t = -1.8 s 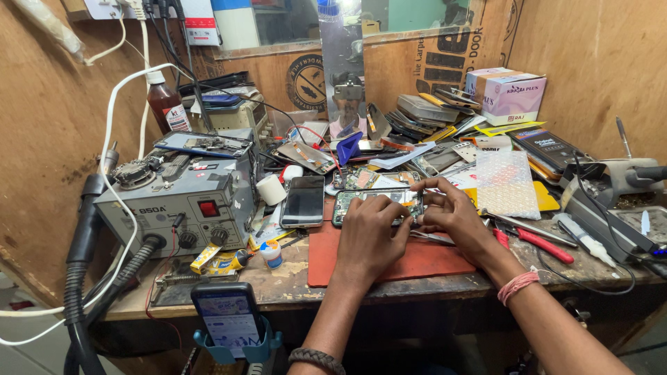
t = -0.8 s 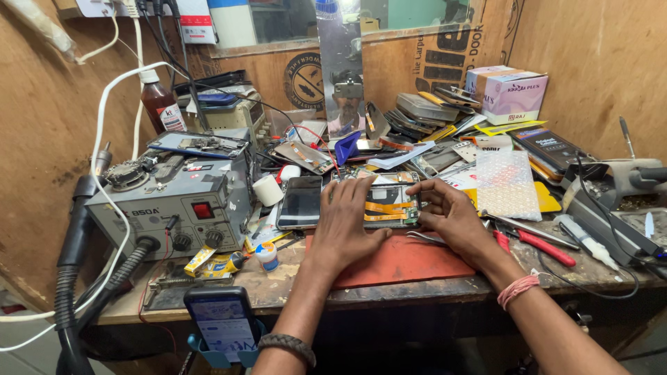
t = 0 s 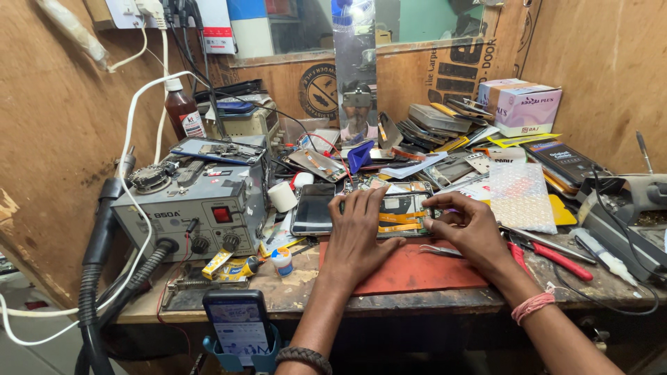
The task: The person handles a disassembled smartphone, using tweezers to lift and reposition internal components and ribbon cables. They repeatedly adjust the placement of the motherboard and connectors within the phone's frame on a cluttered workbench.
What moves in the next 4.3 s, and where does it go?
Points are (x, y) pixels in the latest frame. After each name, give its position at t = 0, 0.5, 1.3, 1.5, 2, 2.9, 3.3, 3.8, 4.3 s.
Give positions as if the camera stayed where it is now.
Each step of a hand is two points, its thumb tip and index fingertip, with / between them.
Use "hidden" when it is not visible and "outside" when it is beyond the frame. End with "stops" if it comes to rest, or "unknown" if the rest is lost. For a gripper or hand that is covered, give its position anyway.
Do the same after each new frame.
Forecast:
disassembled smartphone with orange ribbon cables: (388, 216) (391, 216) (397, 217) (400, 219) (401, 208) (376, 197) (379, 205) stops
left hand: (404, 245)/(384, 185) (402, 246)/(385, 186) (364, 211)/(365, 194) (396, 232)/(383, 200) (389, 231)/(372, 208) (376, 191)/(368, 181) (377, 201)/(373, 189) (382, 202)/(375, 189) (393, 199)/(377, 186)
right hand: (427, 224)/(425, 208) (432, 218)/(434, 196) (440, 206)/(431, 208) (441, 209)/(429, 201) (441, 206)/(437, 197) (442, 198)/(434, 200) (443, 230)/(448, 227) (443, 218)/(461, 220) (423, 210)/(429, 212)

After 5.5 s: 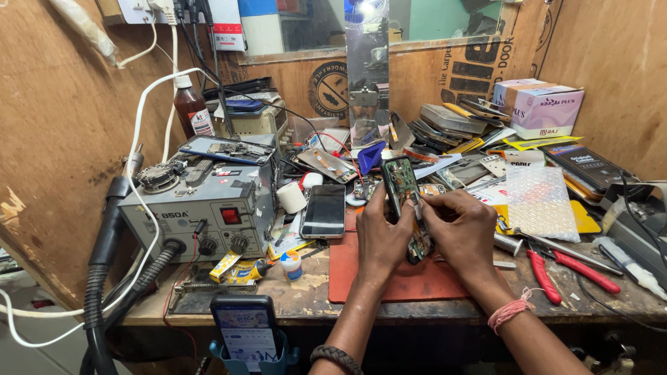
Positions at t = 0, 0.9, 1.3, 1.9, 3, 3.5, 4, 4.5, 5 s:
right hand: (425, 203)/(426, 194) (425, 208)/(429, 200) (426, 217)/(429, 210) (426, 225)/(429, 220) (425, 236)/(428, 236) (431, 238)/(433, 237) (437, 229)/(441, 223) (442, 220)/(446, 216) (435, 228)/(436, 221)

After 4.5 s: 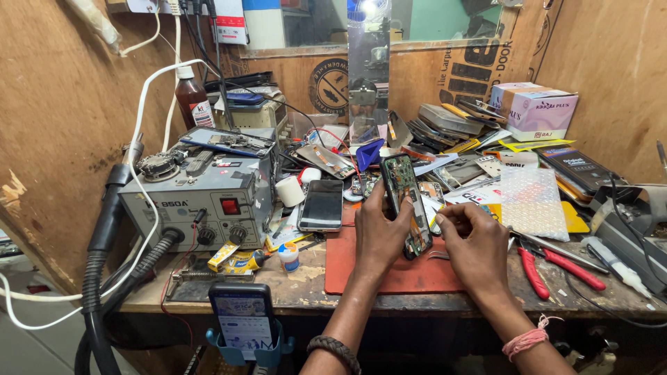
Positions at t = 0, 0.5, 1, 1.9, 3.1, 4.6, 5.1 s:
right hand: (440, 217)/(444, 213) (432, 224)/(434, 218) (428, 229)/(428, 221) (428, 239)/(431, 236) (429, 222)/(432, 218) (467, 216)/(458, 212) (440, 227)/(453, 237)

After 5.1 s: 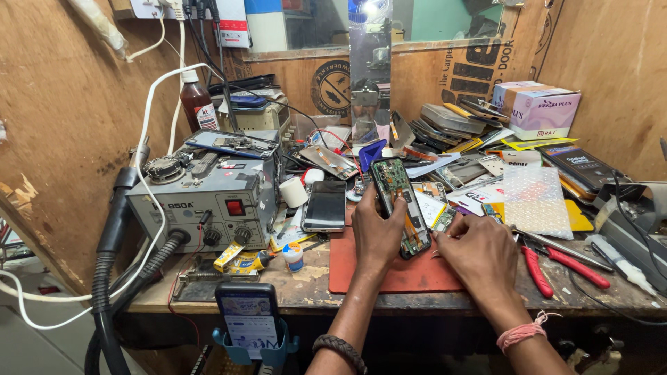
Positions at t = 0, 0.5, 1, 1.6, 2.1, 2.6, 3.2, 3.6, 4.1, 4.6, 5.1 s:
disassembled smartphone with orange ribbon cables: (400, 207) (391, 204) (355, 197) (403, 202) stops
left hand: (400, 197)/(394, 191) (391, 195)/(386, 190) (350, 187)/(343, 188) (404, 195)/(396, 190) (403, 194)/(396, 187) (405, 191)/(396, 187) (402, 197)/(396, 192) (403, 197)/(395, 192) (402, 196)/(395, 193) (406, 197)/(399, 188) (412, 195)/(406, 193)
right hand: (442, 228)/(456, 238) (454, 214)/(458, 217) (426, 229)/(424, 220) (483, 216)/(487, 209) (487, 218)/(483, 211) (450, 236)/(456, 234) (452, 230)/(460, 235) (453, 236)/(459, 240) (446, 242)/(459, 244) (449, 200)/(447, 196) (431, 210)/(432, 196)

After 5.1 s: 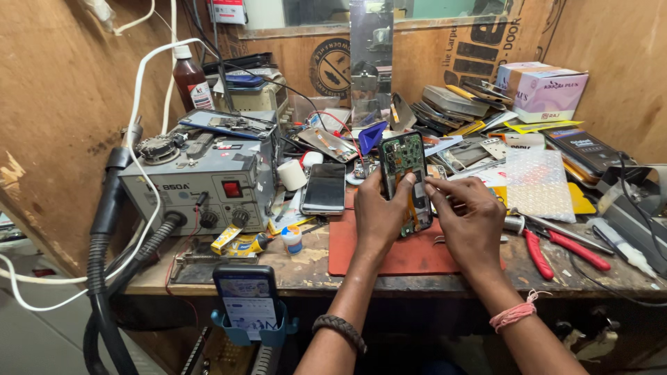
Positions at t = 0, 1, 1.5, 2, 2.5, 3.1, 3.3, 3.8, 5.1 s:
left hand: (411, 177)/(404, 175) (410, 177)/(409, 175) (413, 177)/(412, 171) (415, 177)/(414, 170) (416, 177)/(416, 173) (414, 177)/(414, 174) (414, 177)/(413, 175) (409, 176)/(406, 176) (402, 188)/(411, 169)
right hand: (430, 191)/(431, 177) (434, 187)/(436, 176) (437, 189)/(439, 179) (432, 188)/(435, 173) (428, 187)/(432, 179) (426, 192)/(430, 184) (426, 196)/(431, 191) (446, 186)/(450, 177) (437, 188)/(433, 186)

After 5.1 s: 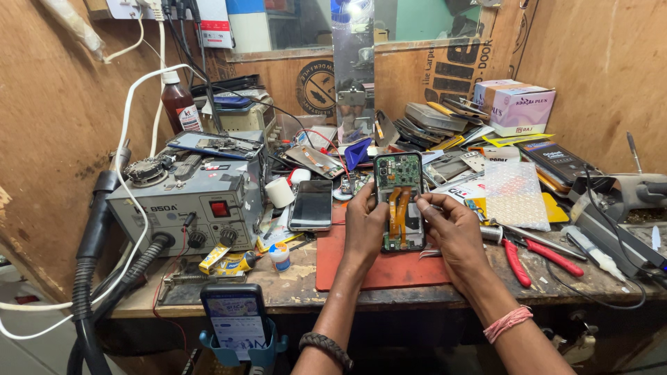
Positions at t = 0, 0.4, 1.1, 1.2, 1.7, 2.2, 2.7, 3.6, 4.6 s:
disassembled smartphone with orange ribbon cables: (400, 202) (400, 202) (410, 203) (409, 204) (406, 207) (401, 189) (409, 193) (410, 192) (415, 194)
left hand: (387, 203)/(395, 184) (392, 205)/(391, 181) (401, 214)/(381, 183) (405, 216)/(389, 187) (388, 205)/(384, 186) (390, 201)/(378, 170) (395, 202)/(387, 174) (393, 191)/(386, 173) (390, 189)/(388, 170)
right hand: (420, 203)/(417, 201) (421, 205)/(417, 204) (429, 201)/(426, 198) (427, 202)/(425, 197) (422, 201)/(422, 194) (410, 210)/(407, 209) (406, 202)/(408, 203) (401, 195)/(403, 189) (403, 196)/(403, 191)

